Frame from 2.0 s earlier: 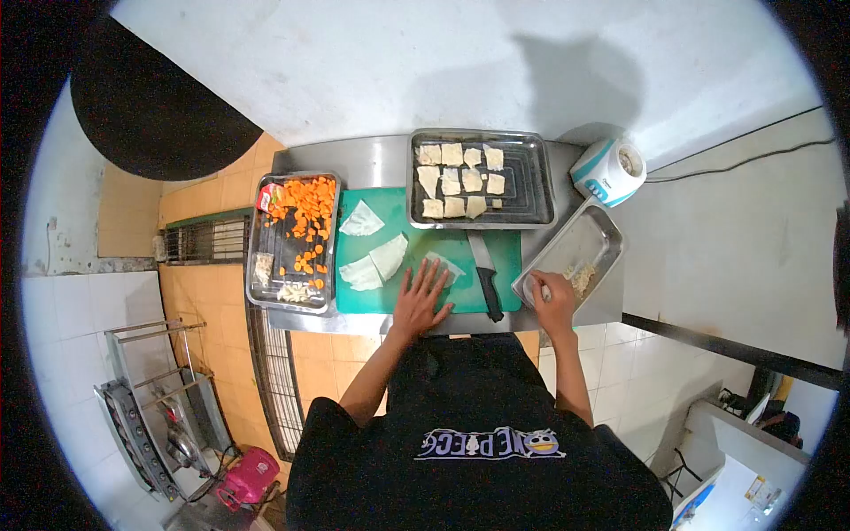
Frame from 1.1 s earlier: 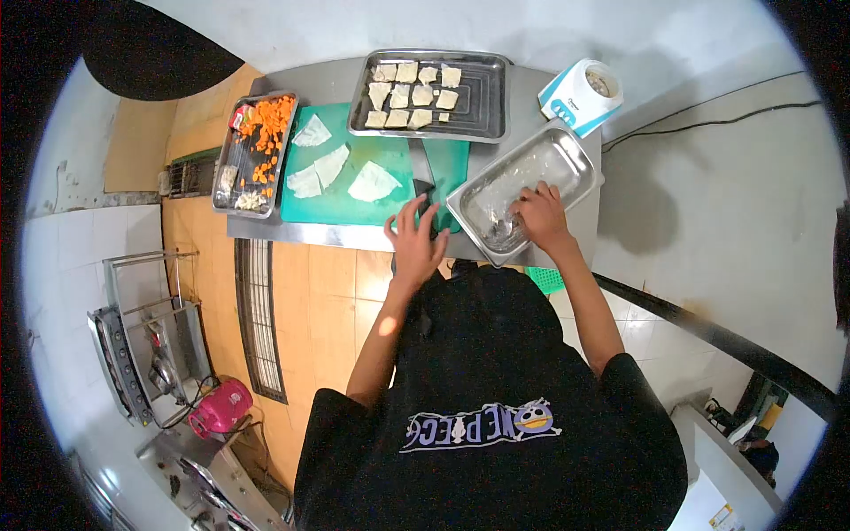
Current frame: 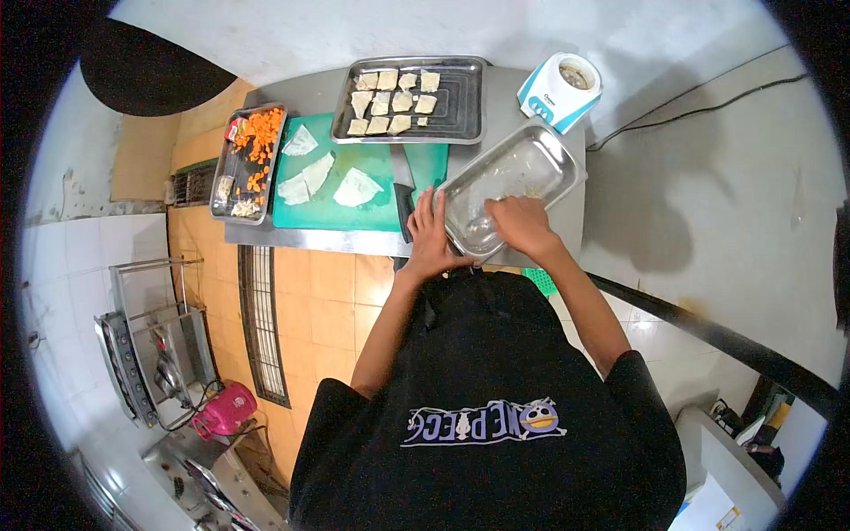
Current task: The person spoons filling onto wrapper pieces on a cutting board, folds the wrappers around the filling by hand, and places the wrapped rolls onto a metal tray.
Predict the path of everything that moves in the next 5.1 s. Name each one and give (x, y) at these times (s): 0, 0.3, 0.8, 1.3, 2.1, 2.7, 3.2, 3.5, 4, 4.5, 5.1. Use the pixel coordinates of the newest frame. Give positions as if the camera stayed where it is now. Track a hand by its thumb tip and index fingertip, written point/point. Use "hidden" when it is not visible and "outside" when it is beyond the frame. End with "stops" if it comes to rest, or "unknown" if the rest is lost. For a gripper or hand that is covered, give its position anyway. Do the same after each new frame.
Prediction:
metal spoon: (481, 223) (499, 215) (501, 222) (502, 218) (507, 221) (507, 222) (509, 226) (488, 244) (487, 251) (509, 229) (495, 222)
dollop of pale filling: hidden hidden hidden hidden hidden hidden hidden (481, 244) (474, 246) (485, 226) (469, 218)
right hand: (497, 216)/(498, 215) (509, 223)/(508, 220) (515, 217)/(514, 215) (524, 214)/(517, 207) (524, 216)/(523, 213) (512, 213)/(508, 206) (522, 225)/(519, 220) (496, 243)/(498, 239) (499, 237)/(499, 235) (532, 222)/(524, 224) (519, 213)/(512, 219)

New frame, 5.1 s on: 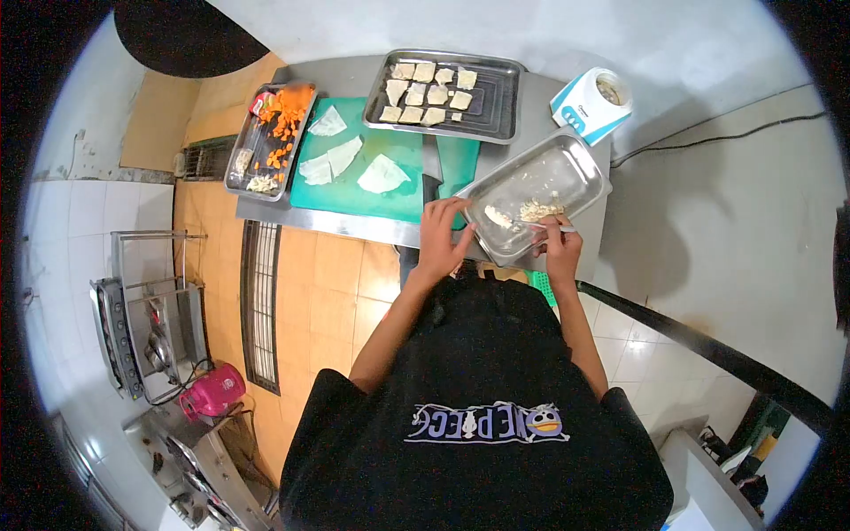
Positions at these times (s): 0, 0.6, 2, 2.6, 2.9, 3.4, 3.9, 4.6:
metal spoon: (523, 223) (410, 186) (392, 181) (394, 179) (393, 180) (404, 175) (411, 170) (492, 198)
dollop of pale filling: (498, 216) (390, 182) (383, 174) stops
left hand: (476, 229)/(467, 200) (405, 196)/(376, 165) (385, 178)/(383, 165) (382, 181)/(384, 168) (376, 181)/(378, 167) (378, 179)/(378, 169) (377, 177)/(376, 170) (368, 173)/(369, 168)
right hand: (548, 217)/(539, 222) (428, 181)/(422, 182) (398, 185)/(397, 183) (397, 187)/(397, 186) (397, 187)/(397, 186) (412, 182)/(413, 180) (421, 181)/(419, 179) (507, 216)/(503, 211)

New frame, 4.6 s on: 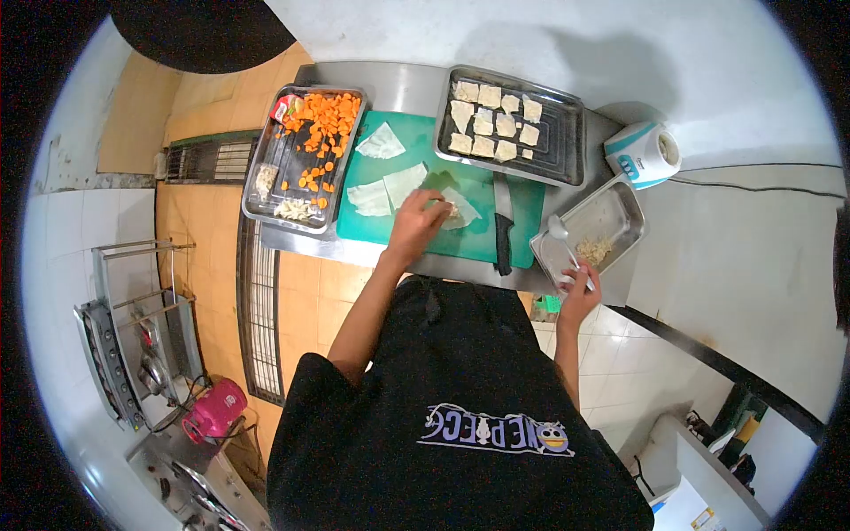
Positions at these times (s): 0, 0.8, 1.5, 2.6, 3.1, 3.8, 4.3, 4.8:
black-handled kitchen knife: (503, 218) (503, 218) (503, 219) (467, 248) (461, 248) (459, 244) (465, 245) (469, 243)
left hand: (445, 213)/(447, 207) (452, 233)/(449, 198) (440, 233)/(444, 206) (450, 219)/(451, 204) stops
right hand: (583, 265)/(576, 259) (571, 276)/(574, 271) (491, 259)/(502, 232) (465, 286)/(479, 254) (453, 288)/(472, 258) (451, 284)/(467, 253) (464, 287)/(472, 252) (470, 281)/(478, 251)

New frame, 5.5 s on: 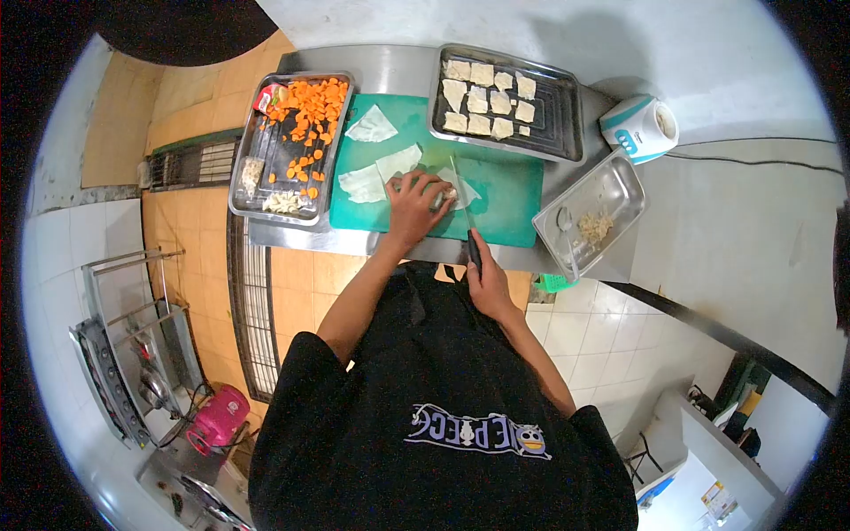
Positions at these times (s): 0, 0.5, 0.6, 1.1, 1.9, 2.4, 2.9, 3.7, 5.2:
black-handled kitchen knife: (469, 223) (470, 222) (469, 223) (471, 223) (468, 224) (471, 222) (491, 213) (477, 175) (479, 178)
left hand: (451, 202)/(446, 185) (441, 215)/(441, 187) (443, 218)/(446, 186) (444, 220)/(445, 187) (444, 221)/(446, 187) (444, 220)/(445, 186) (438, 220)/(438, 189) (433, 227)/(444, 211) (433, 232)/(448, 205)
right hand: (472, 263)/(476, 229) (470, 262)/(477, 228) (471, 262)/(476, 229) (471, 262)/(478, 230) (470, 264)/(475, 233) (472, 261)/(478, 229) (503, 245)/(503, 219) (503, 180)/(494, 168) (505, 184)/(494, 172)

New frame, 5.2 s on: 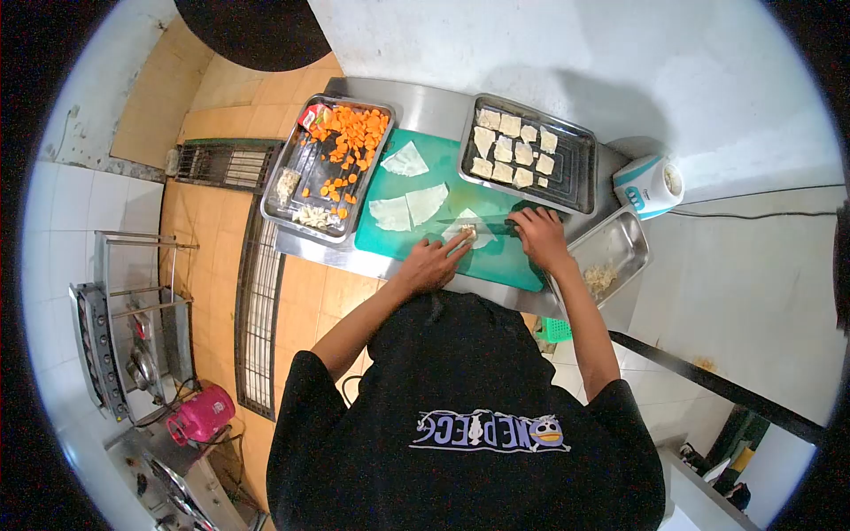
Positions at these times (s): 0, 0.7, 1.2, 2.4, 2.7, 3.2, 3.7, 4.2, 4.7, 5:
black-handled kitchen knife: (498, 222) (500, 224) (500, 225) (486, 254) (482, 264) (479, 265) (484, 259) (478, 264) stops
left hand: (450, 267)/(467, 243) (450, 268)/(470, 244) (449, 268)/(468, 244) (450, 251)/(454, 227) (462, 257)/(457, 221) (463, 260)/(454, 219) (461, 260)/(452, 220) (460, 261)/(454, 220) stops
right hand: (521, 229)/(512, 217) (521, 231)/(514, 220) (521, 233)/(516, 223) (496, 275)/(499, 252) (490, 284)/(493, 261) (486, 287)/(490, 263) (489, 287)/(495, 264) (484, 292)/(490, 268) (481, 299)/(485, 272) (478, 302)/(483, 272)

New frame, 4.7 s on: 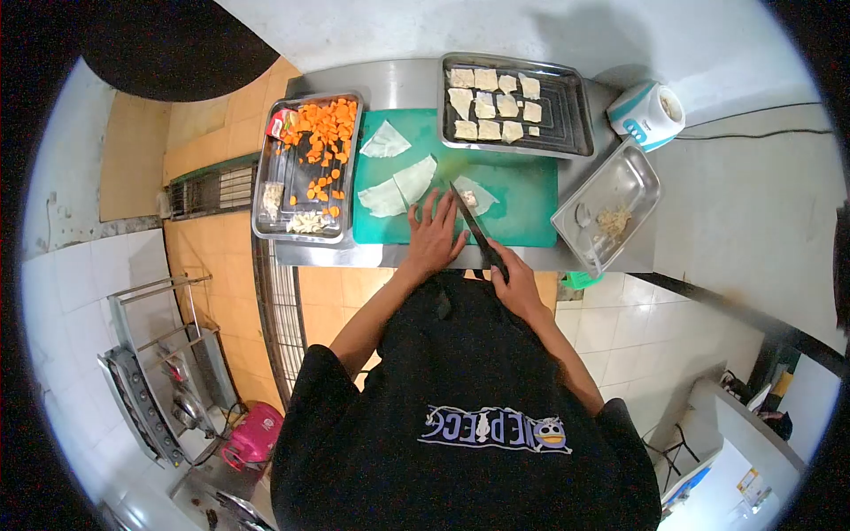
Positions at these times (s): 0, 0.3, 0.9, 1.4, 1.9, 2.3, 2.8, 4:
black-handled kitchen knife: (478, 234) (477, 235) (478, 236) (478, 235) (478, 234) (495, 233) (515, 222) (480, 197)
right hand: (493, 268)/(491, 239) (491, 272)/(490, 240) (492, 275)/(490, 241) (491, 275)/(490, 241) (492, 274)/(491, 239) (502, 271)/(504, 240) (522, 256)/(526, 230) (489, 201)/(504, 194)

